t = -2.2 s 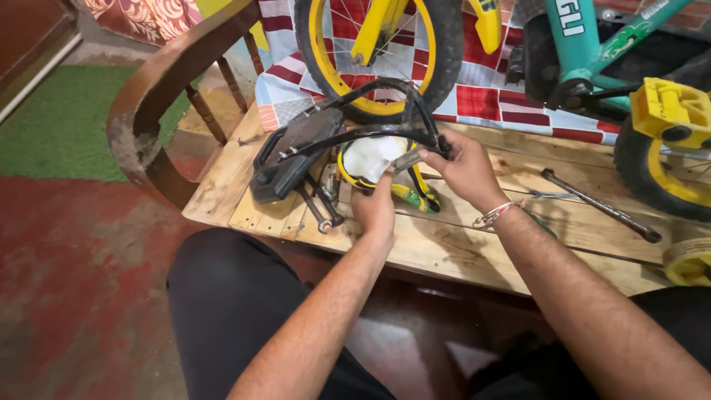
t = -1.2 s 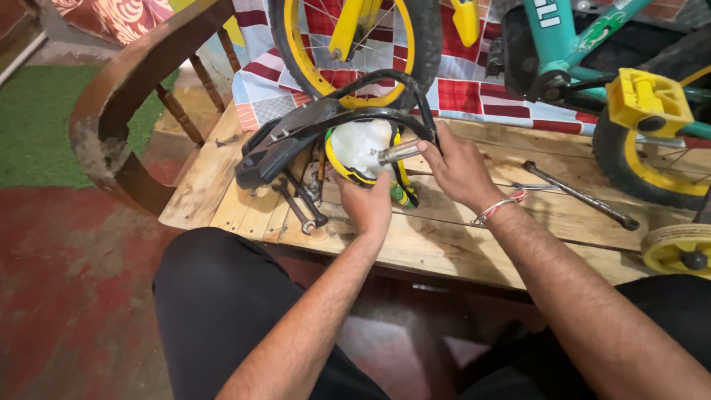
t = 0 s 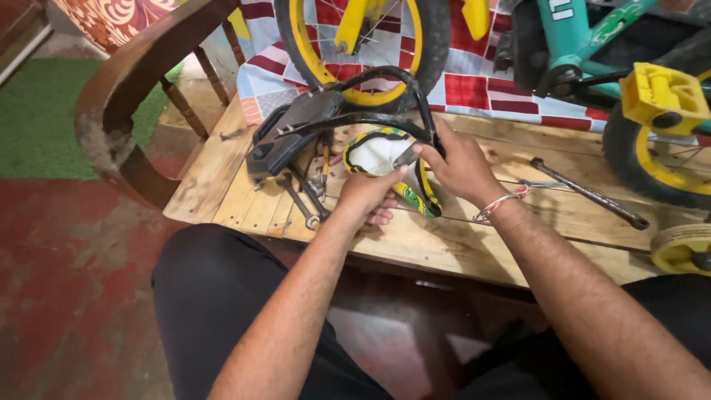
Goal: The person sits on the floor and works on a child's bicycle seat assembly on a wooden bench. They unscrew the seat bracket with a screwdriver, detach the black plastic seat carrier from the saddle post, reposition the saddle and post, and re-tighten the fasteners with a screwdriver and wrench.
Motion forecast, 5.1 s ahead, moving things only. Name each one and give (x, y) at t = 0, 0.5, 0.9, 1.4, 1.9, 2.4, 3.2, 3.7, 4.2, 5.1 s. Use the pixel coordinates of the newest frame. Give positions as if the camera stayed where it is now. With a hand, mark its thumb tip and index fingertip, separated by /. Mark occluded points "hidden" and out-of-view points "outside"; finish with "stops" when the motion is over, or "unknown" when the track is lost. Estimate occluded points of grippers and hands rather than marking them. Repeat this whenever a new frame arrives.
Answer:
yellow-green bicycle saddle with post and black backrest: (350, 139) (348, 133) (346, 132) (354, 132) (363, 132) (360, 130) (354, 136) stops
long dark ring wrench: (589, 193) (589, 193) (589, 193) (589, 193) (589, 193) (589, 193) (589, 193) (589, 193) (557, 171) (513, 157)
small silver open-ended spanner: (544, 186) (544, 186) (544, 186) (544, 186) (544, 186) (534, 179) (494, 162) (459, 147) (551, 203) (551, 203)
left hand: (407, 171)/(394, 190) (405, 160)/(409, 153) (405, 147)/(408, 141) (422, 162)/(421, 142) (431, 165)/(428, 146) (428, 167)/(416, 149) (425, 171)/(413, 156) (419, 170)/(415, 149) (426, 172)/(418, 154) (430, 171)/(421, 146)
right hand: (418, 147)/(424, 115) (417, 154)/(423, 129) (420, 151)/(423, 120) (468, 131)/(455, 133) (558, 170)/(551, 167) (543, 174)/(534, 173) (502, 152)/(506, 145) (466, 155)/(471, 148) (567, 176)/(567, 169) (521, 160)/(504, 152)

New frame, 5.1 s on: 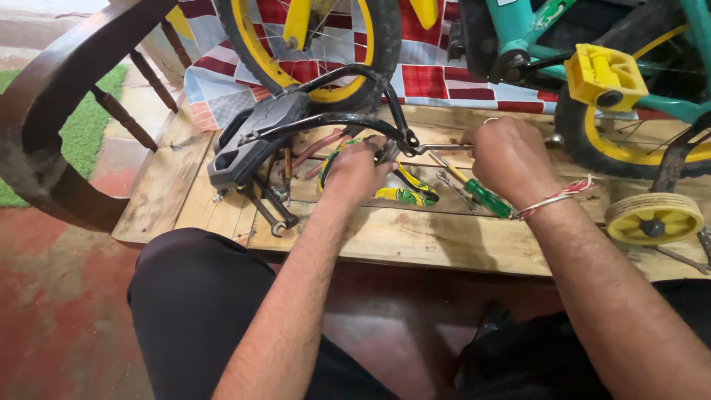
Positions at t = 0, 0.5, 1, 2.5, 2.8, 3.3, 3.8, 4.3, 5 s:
long dark ring wrench: (472, 147) (448, 143) (444, 135) (453, 135) (455, 140) (449, 130) (439, 129) (440, 119) (452, 120)
left hand: (395, 167)/(384, 141) (395, 163)/(387, 144) (395, 163)/(386, 141) (395, 161)/(383, 142) (396, 158)/(388, 146) (395, 155)/(387, 143) (397, 156)/(388, 145) (397, 150)/(390, 141) (394, 151)/(384, 127)
right hand: (481, 149)/(465, 142) (449, 146)/(464, 142) (461, 132)/(459, 129) (467, 131)/(466, 135) (475, 128)/(472, 137) (450, 134)/(456, 120) (445, 138)/(463, 130) (447, 116)/(462, 108) (451, 126)/(461, 108)

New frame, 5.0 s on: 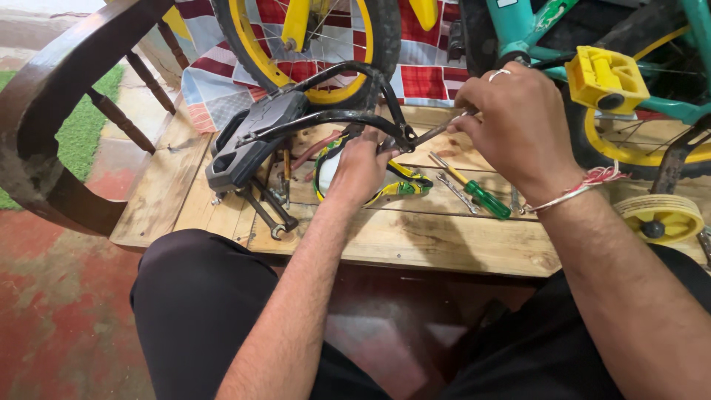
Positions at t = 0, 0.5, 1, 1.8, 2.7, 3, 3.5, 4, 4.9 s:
long dark ring wrench: (455, 120) (451, 117) (479, 149) (426, 150) (421, 147) (422, 149) (416, 143) (504, 167) (498, 171)
left hand: (394, 151)/(384, 127) (394, 154)/(387, 138) (397, 153)/(388, 146) (402, 148)/(394, 142) (396, 149)/(393, 141) (397, 158)/(389, 144) (397, 157)/(390, 146) (393, 155)/(385, 143) (294, 160)/(292, 164)
right hand: (452, 126)/(462, 108) (465, 78)/(470, 77) (481, 69)/(459, 80) (423, 158)/(426, 167) (405, 149)/(417, 162) (407, 149)/(419, 164) (406, 144)/(411, 162) (457, 159)/(465, 146) (395, 186)/(415, 186)

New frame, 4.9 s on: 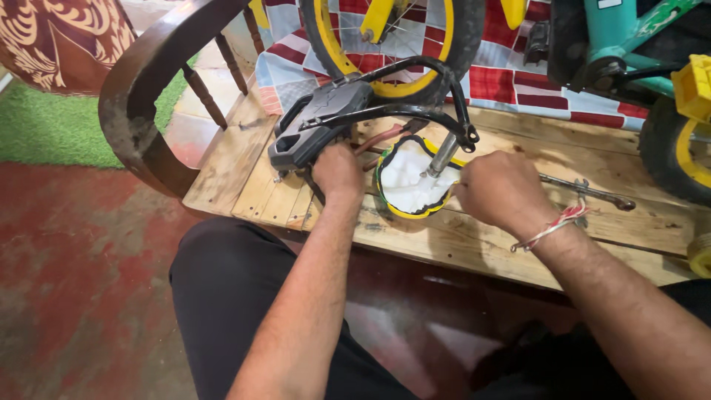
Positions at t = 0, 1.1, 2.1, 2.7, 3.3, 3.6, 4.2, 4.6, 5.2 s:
yellow-green bicycle saddle with post and black backrest: (378, 136) (378, 136) (379, 126) (377, 126) (389, 137) (388, 136) (392, 139) (398, 139) (400, 136)
orange screwdriver with purple handle: hidden (369, 155) (555, 154) (559, 161) (587, 152) (597, 130) (588, 162) (585, 159) (564, 163)
left hand: (349, 151)/(347, 155) (341, 155)/(341, 156) (455, 165)/(438, 138) (448, 157)/(451, 135) (465, 164)/(465, 147) (453, 166)/(468, 142) (486, 177)/(465, 146) (511, 145)/(480, 157) (506, 139)/(487, 157)
right hand: (456, 187)/(476, 189) (392, 162)/(389, 137) (581, 162)/(592, 146) (586, 173)/(589, 158) (612, 163)/(626, 146) (619, 145)/(634, 134) (610, 172)/(622, 154) (608, 168)/(616, 149) (580, 170)/(590, 160)

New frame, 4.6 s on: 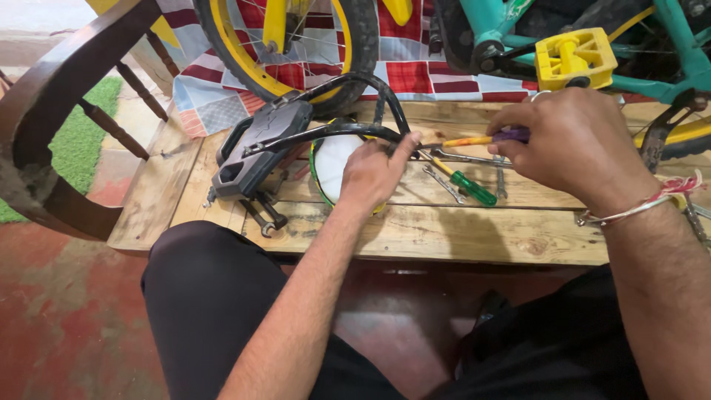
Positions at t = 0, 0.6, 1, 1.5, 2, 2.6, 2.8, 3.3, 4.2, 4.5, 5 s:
yellow-green bicycle saddle with post and black backrest: (317, 147) (317, 144) (316, 146) (316, 144) (318, 146) (315, 142) (316, 139) (302, 125) (282, 100) (315, 91) (353, 88)
orange screwdriver with purple handle: (470, 141) (450, 148) (447, 166) (450, 146) (439, 156) (445, 149) (454, 144) (449, 110) (402, 4) outside outside
left hand: (416, 137)/(398, 152) (411, 132)/(403, 151) (410, 134)/(402, 151) (411, 133)/(403, 150) (412, 135)/(402, 157) (409, 136)/(402, 152) (406, 128)/(400, 143) (363, 82)/(360, 113) outside/(310, 40) outside/(345, 13) outside/(373, 22)
right hand: (493, 146)/(497, 129) (468, 152)/(476, 142) (463, 166)/(472, 154) (470, 149)/(480, 136) (454, 162)/(467, 159) (465, 156)/(472, 148) (475, 151)/(483, 137) (467, 122)/(477, 107) (370, 71)/(396, 37) (400, 54)/(413, 30) (447, 42)/(457, 21)

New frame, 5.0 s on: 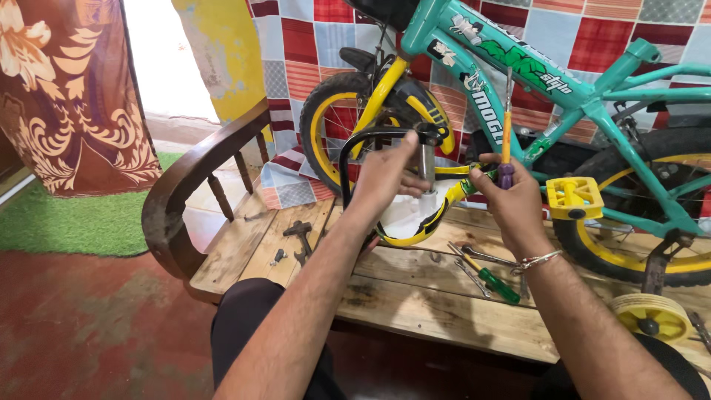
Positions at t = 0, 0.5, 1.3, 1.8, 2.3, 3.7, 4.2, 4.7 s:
yellow-green bicycle saddle with post and black backrest: (402, 191) (401, 196) (407, 191) (409, 188) (419, 187) (407, 180) stops
orange screwdriver with purple handle: (507, 136) (517, 142) (508, 186) (511, 182) (519, 178) (486, 151) (474, 162) (456, 162)
left hand: (412, 136)/(423, 154) (425, 158)/(422, 118) (438, 156)/(431, 124) (438, 156)/(430, 122) (432, 150)/(410, 125) (401, 114)/(431, 150) (402, 111)/(430, 148) (403, 115)/(431, 144)
right hand: (472, 172)/(480, 160) (477, 174)/(483, 160) (458, 183)/(462, 188) (460, 178)/(461, 181) (469, 178)/(473, 173) (503, 167)/(504, 177) (489, 174)/(491, 180) (462, 181)/(464, 186)

